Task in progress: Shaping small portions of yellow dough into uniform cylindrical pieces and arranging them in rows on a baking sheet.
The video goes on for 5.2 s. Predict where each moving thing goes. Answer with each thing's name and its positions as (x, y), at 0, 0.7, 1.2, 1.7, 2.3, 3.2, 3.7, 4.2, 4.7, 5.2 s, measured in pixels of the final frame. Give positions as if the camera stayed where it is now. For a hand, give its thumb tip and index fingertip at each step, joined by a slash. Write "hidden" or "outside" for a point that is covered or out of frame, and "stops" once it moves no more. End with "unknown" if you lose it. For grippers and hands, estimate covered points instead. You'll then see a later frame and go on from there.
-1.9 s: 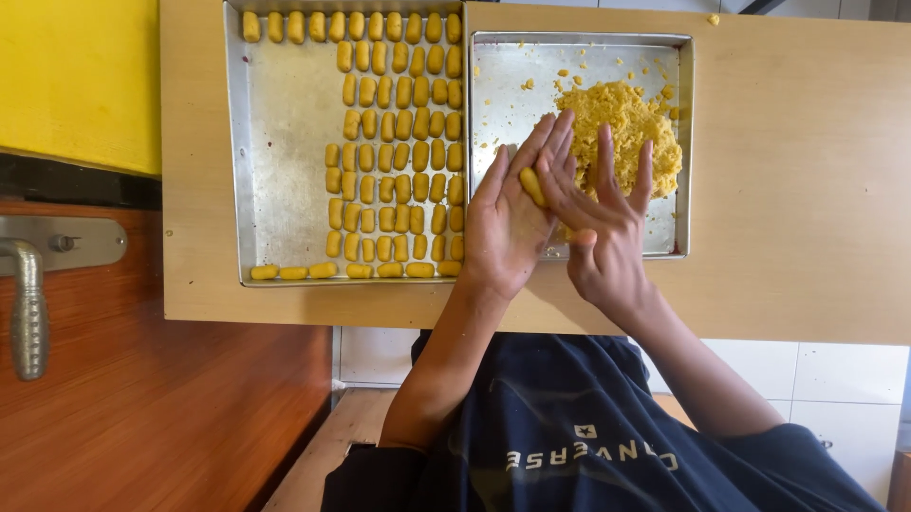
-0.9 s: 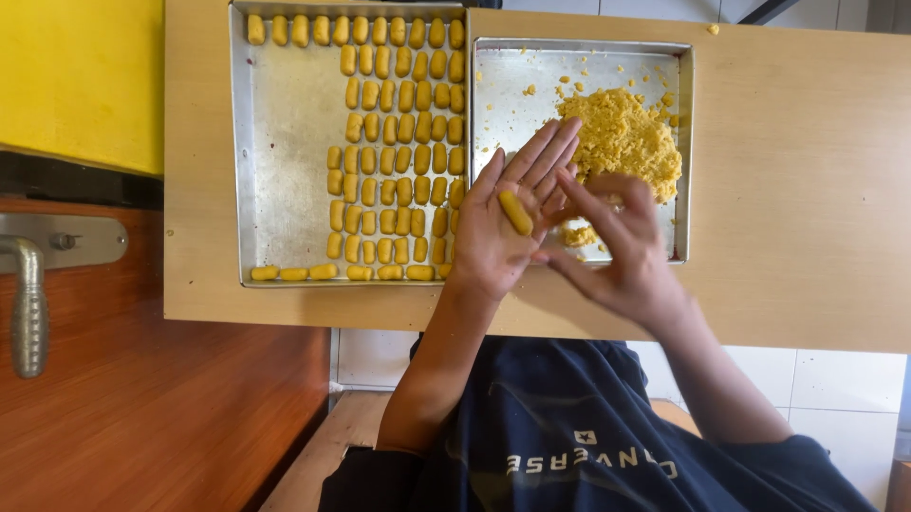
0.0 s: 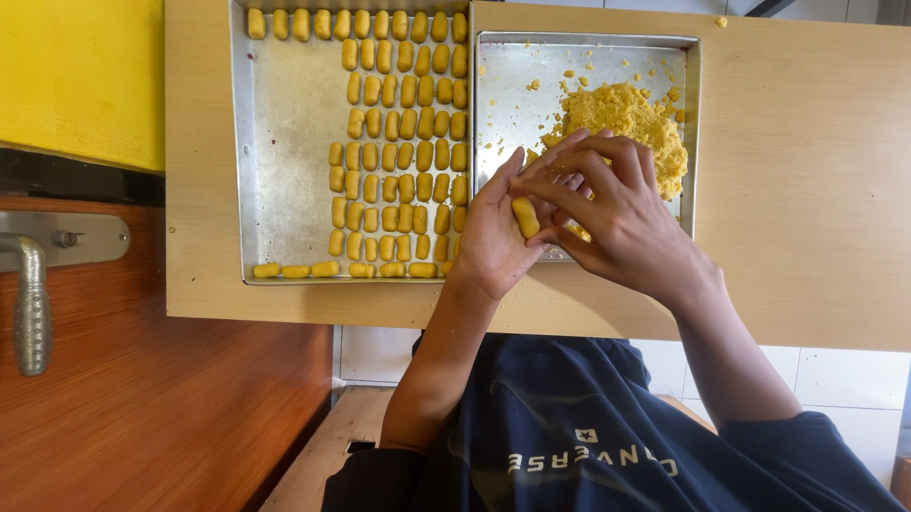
yellow dough cylinder: (525, 216) (525, 219) (526, 219) (520, 219) (480, 177) (334, 119) stops
left hand: (525, 148)/(583, 132) (523, 147)/(591, 129) (520, 146)/(582, 128) (514, 145)/(581, 126) (496, 159)/(536, 143) (504, 161)/(531, 156) (502, 163)/(530, 157) (499, 161)/(544, 145) (498, 159)/(547, 134) (462, 156)/(510, 122)
right hand: (537, 222)/(519, 180) (538, 222)/(519, 192) (536, 229)/(518, 192) (524, 227)/(514, 192) (477, 203)/(488, 151) (325, 123)/(341, 80) (330, 127)/(341, 86) (365, 116)/(360, 71) (600, 136)/(592, 102) (592, 261)/(570, 227)

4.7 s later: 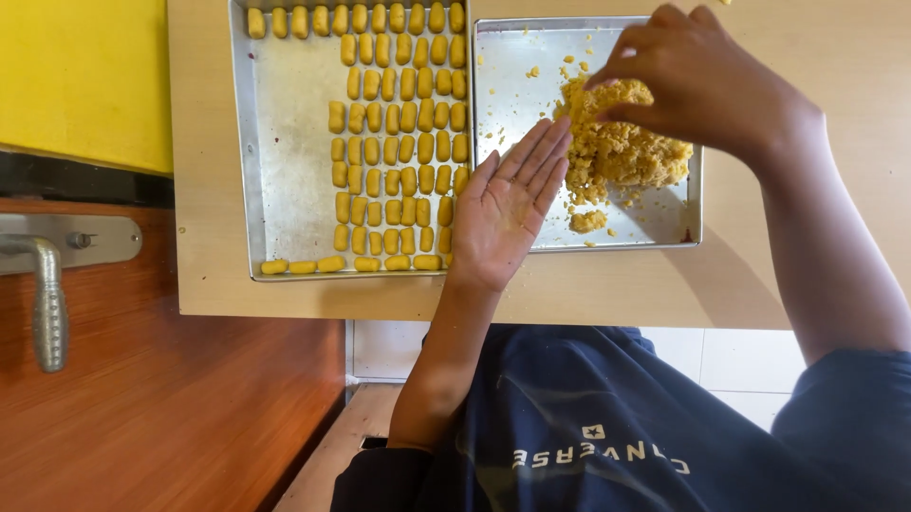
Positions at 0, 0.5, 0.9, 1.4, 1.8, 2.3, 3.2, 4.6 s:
left hand: (496, 149)/(546, 122) (460, 147)/(508, 111) (470, 150)/(514, 111) (477, 150)/(524, 113) (481, 148)/(527, 112) (486, 147)/(534, 112) (502, 165)/(525, 101) (448, 172)/(516, 104)
right hand: (600, 121)/(591, 88) (596, 249)/(573, 215) (591, 234)/(593, 220) (589, 233)/(589, 225) (592, 227)/(591, 215) (583, 227)/(589, 215) (588, 227)/(596, 215) (594, 224)/(599, 213)

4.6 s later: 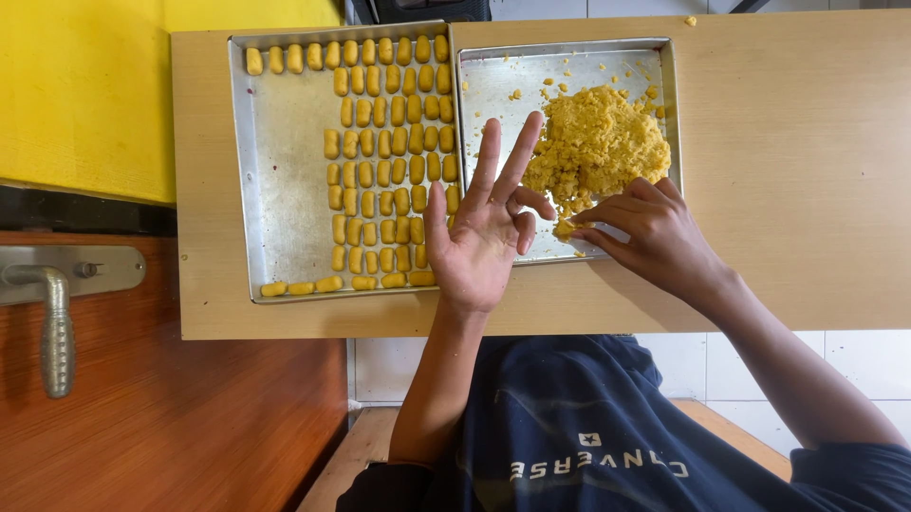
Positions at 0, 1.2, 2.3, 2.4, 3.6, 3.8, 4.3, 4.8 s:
small lump of yellow dough: (565, 229) hidden (485, 221) (485, 219) (477, 220) (477, 220) (527, 263) (518, 252)
left hand: (435, 188)/(496, 123) (505, 178)/(545, 147) (468, 161)/(489, 132) (467, 160)/(488, 131) (464, 163)/(475, 130) (463, 163)/(474, 129) (536, 185)/(634, 213) (512, 175)/(607, 191)
right hand: (579, 233)/(583, 223) (527, 245)/(524, 233) (564, 240)/(565, 225) (565, 241)/(567, 222) (570, 227)/(574, 216) (567, 230)/(571, 216) (574, 231)/(577, 217) (578, 222)/(594, 227)

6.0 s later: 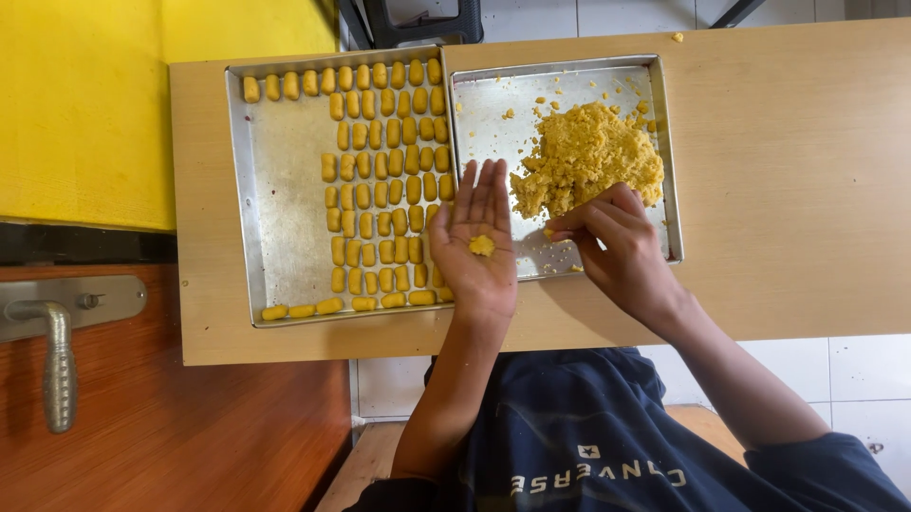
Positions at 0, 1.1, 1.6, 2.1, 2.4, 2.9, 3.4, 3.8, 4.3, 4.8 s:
small lump of yellow dough: (481, 245) hidden (501, 250) (499, 237) (498, 230) (482, 228) (487, 231) (490, 230) (501, 234) (490, 234)
left hand: (443, 206)/(467, 168) (488, 186)/(531, 162) (481, 180)/(531, 157) (494, 165)/(537, 144) (482, 162)/(506, 140) (442, 170)/(483, 140) (458, 175)/(485, 144) (463, 175)/(488, 145) (470, 178)/(501, 146) (471, 172)/(510, 143)
right hand: (558, 223)/(553, 229) (508, 261)/(502, 252) (506, 261)/(499, 243) (532, 237)/(513, 243) (536, 239)/(528, 221) (567, 249)/(567, 230) (566, 242)/(568, 230) (571, 240)/(561, 231) (527, 229)/(522, 216) (507, 243)/(495, 238)

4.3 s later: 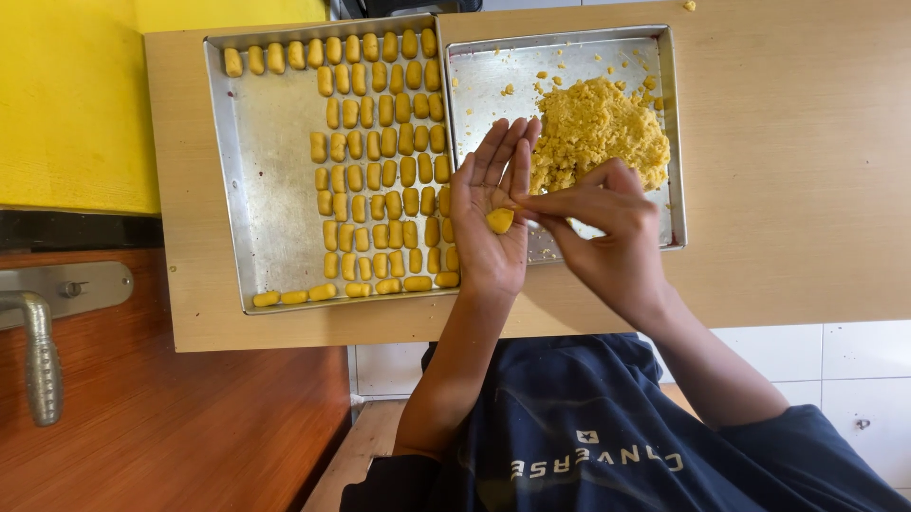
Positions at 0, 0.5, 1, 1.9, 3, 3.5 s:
small lump of yellow dough: (500, 219) (488, 220) (475, 221) (491, 209) (505, 208) (507, 198)
left hand: (467, 160)/(500, 126) (468, 154)/(510, 122) (438, 152)/(481, 113) (476, 145)/(525, 112) (495, 154)/(549, 122) (477, 147)/(536, 115)
right hand: (526, 215)/(522, 202) (506, 230)/(493, 225) (490, 260)/(481, 203) (487, 224)/(483, 180) (524, 255)/(490, 187) (556, 257)/(509, 191)

